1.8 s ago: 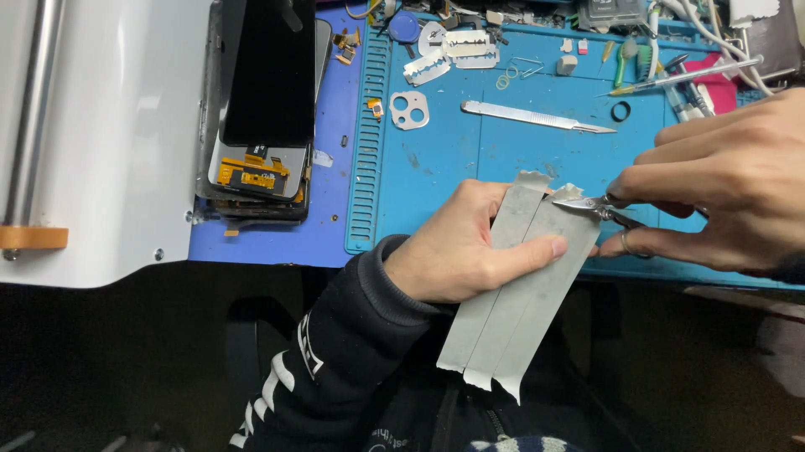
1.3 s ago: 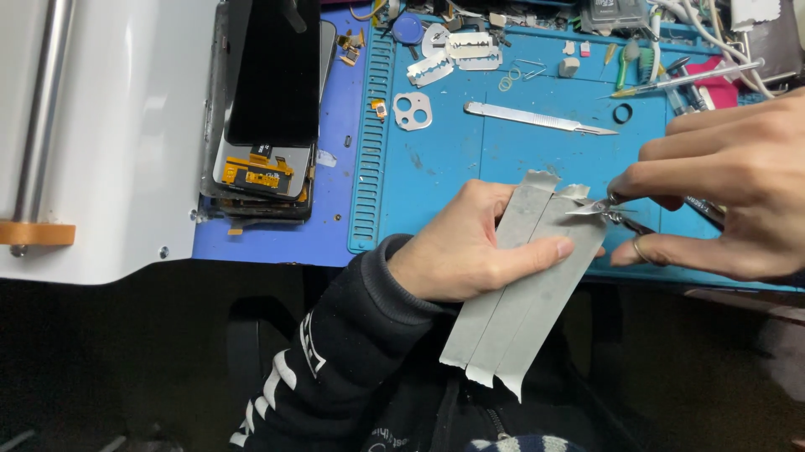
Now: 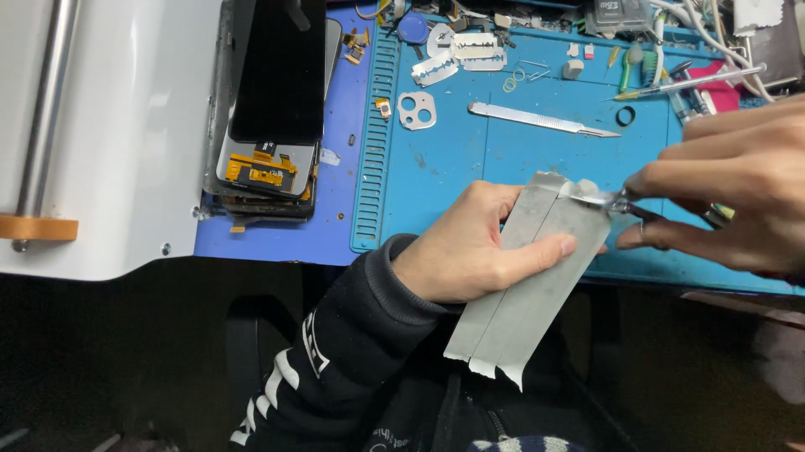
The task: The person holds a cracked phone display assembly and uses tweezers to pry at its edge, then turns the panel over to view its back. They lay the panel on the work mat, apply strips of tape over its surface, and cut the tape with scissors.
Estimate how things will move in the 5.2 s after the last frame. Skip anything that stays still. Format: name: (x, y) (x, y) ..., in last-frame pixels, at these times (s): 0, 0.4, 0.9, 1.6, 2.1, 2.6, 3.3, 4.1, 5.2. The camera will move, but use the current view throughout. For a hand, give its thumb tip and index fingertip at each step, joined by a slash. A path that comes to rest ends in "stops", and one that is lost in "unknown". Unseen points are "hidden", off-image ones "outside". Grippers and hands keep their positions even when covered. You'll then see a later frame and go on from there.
tape-covered phone display panel: (528, 280) (527, 281) (526, 283) (524, 284) (525, 280) (523, 282) (534, 272) (557, 261) (553, 275)
small metal scissors: (619, 205) (616, 213) (604, 218) (592, 215) (604, 202) (593, 215) (608, 189) (663, 201) (649, 198)
left hand: (568, 249)/(581, 227) (566, 251)/(585, 222) (563, 253)/(581, 223) (566, 256)/(585, 228) (568, 250)/(582, 225) (565, 256)/(585, 225) (567, 245)/(580, 218) (570, 231)/(593, 180) (577, 246)/(596, 202)
right hand: (641, 252)/(634, 210) (631, 264)/(626, 203) (619, 262)/(610, 206) (601, 258)/(594, 196) (622, 251)/(613, 196) (603, 261)/(601, 194) (619, 240)/(604, 188) (671, 271)/(661, 193) (666, 253)/(651, 190)

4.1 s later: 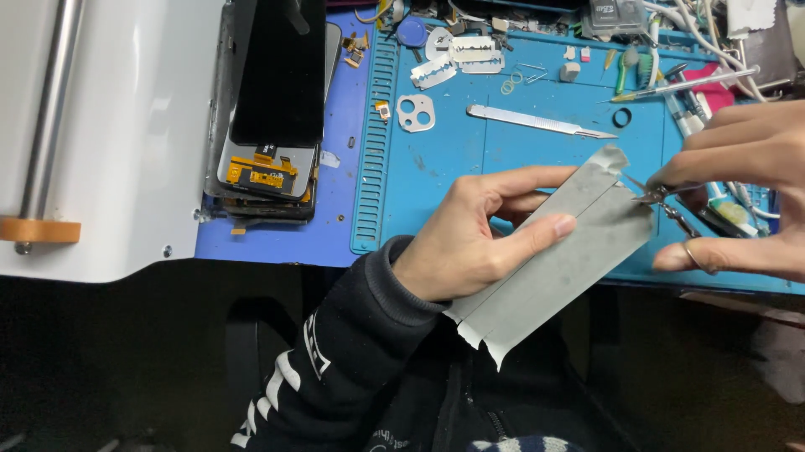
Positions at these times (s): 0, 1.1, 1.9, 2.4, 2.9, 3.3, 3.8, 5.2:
tape-covered phone display panel: (553, 259) (549, 273) (547, 279) (549, 278) (548, 278) (547, 284) (549, 284) (558, 242)
small metal scissors: (659, 198) (645, 195) (638, 205) (660, 180) (658, 204) (637, 209) (639, 201) (656, 208)
left hand: (566, 228)/(588, 177) (573, 243)/(592, 199) (576, 253)/(593, 217) (573, 255)/(592, 217) (573, 251)/(590, 210) (579, 256)/(593, 218) (577, 258)/(591, 217) (536, 226)/(550, 202)
right hand: (669, 267)/(657, 190) (664, 250)/(647, 188) (676, 251)/(637, 192) (693, 232)/(667, 185) (687, 258)/(666, 190) (670, 258)/(651, 198) (678, 243)/(634, 191) (651, 252)/(674, 191)

